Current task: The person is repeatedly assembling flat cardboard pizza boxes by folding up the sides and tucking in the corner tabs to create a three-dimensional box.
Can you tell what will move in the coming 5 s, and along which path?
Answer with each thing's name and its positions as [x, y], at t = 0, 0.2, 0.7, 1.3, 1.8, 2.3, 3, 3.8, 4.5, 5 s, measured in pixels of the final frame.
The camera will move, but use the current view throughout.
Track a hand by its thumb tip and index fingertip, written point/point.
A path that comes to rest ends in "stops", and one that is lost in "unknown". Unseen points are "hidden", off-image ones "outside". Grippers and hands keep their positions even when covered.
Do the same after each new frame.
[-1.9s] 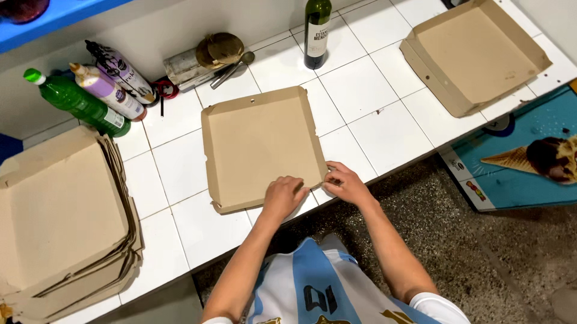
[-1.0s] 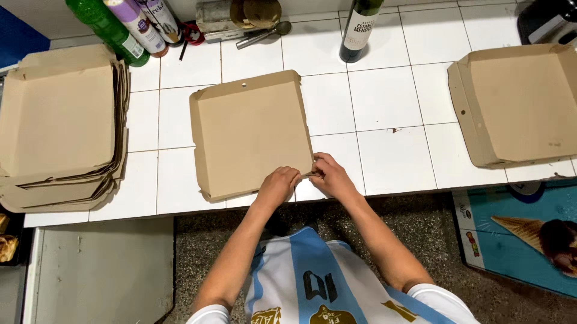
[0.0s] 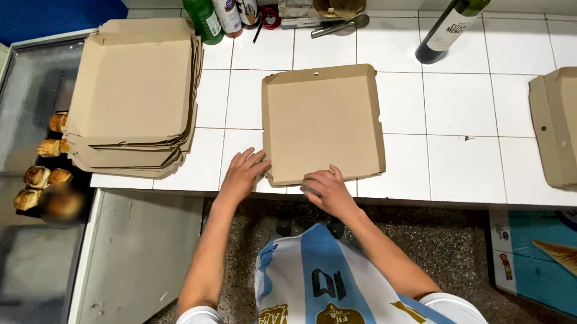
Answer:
brown cardboard pizza box lid: [323, 125] [320, 126] [295, 113] [289, 109] [282, 109] [271, 112] [270, 114] [274, 118] [298, 129] [291, 121]
left hand: [259, 174]/[270, 164] [261, 168]/[268, 163] [287, 175]/[285, 172] [287, 174]/[287, 172] [287, 174]/[299, 173] [287, 175]/[303, 174] [292, 175]/[299, 167] [278, 176]/[279, 172] [268, 184]/[271, 178] [278, 184]/[280, 179]
right hand: [305, 193]/[303, 185] [289, 196]/[286, 189] [294, 196]/[296, 185] [304, 185]/[299, 181] [307, 184]/[302, 179] [303, 182]/[302, 180] [296, 184]/[303, 182] [301, 181]/[297, 176] [275, 203]/[279, 195] [290, 199]/[288, 190]

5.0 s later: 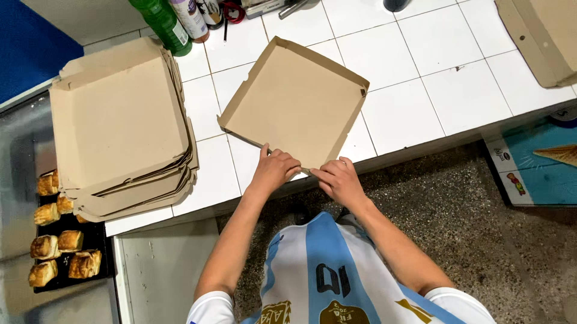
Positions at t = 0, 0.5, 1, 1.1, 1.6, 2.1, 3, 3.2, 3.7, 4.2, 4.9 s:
brown cardboard pizza box lid: [294, 104] [288, 107] [288, 105] [292, 104] [300, 101] [301, 98] [277, 99] [277, 101] [278, 103] [279, 102] [331, 102]
left hand: [300, 170]/[299, 166] [302, 171]/[300, 167] [312, 167]/[309, 163] [311, 167]/[310, 160] [253, 163]/[263, 150] [294, 166]/[293, 162] [296, 162]/[299, 158] [297, 163]/[299, 160] [306, 162]/[306, 154] [232, 148]/[217, 141] [281, 141]/[272, 137]
right hand: [318, 181]/[313, 172] [319, 173]/[320, 166] [320, 171]/[318, 163] [330, 163]/[328, 158] [330, 158]/[326, 154] [299, 180]/[298, 169] [310, 165]/[312, 163] [307, 165]/[313, 161] [319, 151]/[333, 133] [327, 145]/[338, 138] [383, 141]/[388, 131]

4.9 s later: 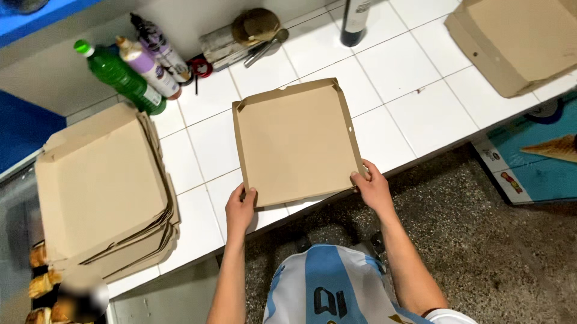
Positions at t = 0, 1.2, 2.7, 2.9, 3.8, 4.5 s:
brown cardboard pizza box lid: [298, 142] outside [554, 18] [538, 23] [559, 14] [541, 15]
brown cardboard pizza box base: [514, 40] [514, 40] [514, 40] [514, 40] [561, 12] [550, 14]
left hand: [254, 186]/[247, 181] [481, 37]/[475, 29] [518, 14]/[494, 16] [492, 26]/[477, 30] [558, 81]/[507, 53] [532, 79]/[503, 56]
right hand: [352, 173]/[358, 161] outside outside outside outside outside

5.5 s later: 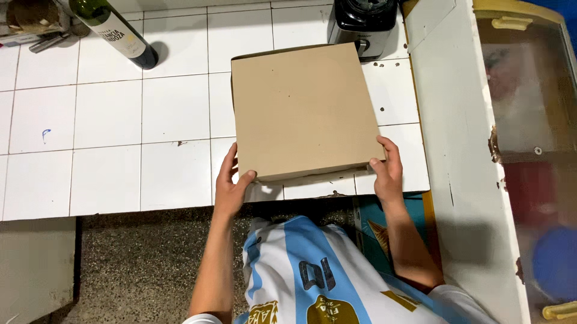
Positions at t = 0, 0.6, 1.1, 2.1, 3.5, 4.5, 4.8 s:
brown cardboard pizza box lid: [305, 111] [307, 107] [300, 111] [299, 112] [308, 116] [310, 121] [311, 121]
brown cardboard pizza box base: [302, 113] [299, 121] [296, 128] [296, 128] [308, 125] hidden hidden
left hand: [256, 173]/[236, 144] [258, 183]/[236, 150] [251, 169]/[234, 149] [258, 167]/[243, 151] [280, 189]/[242, 154] [264, 181]/[263, 184] [262, 184]/[265, 193]
right hand: [372, 160]/[381, 137] [383, 152]/[391, 129] [369, 139]/[378, 121] [366, 135]/[368, 121] [354, 183]/[380, 136] stops

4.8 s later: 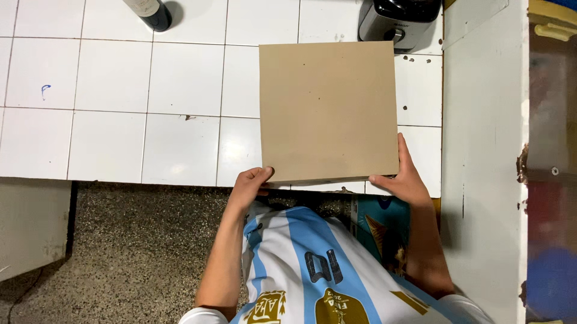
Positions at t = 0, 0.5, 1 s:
left hand: [270, 169]/[271, 178] [263, 169]/[263, 165] [257, 168]/[262, 161]

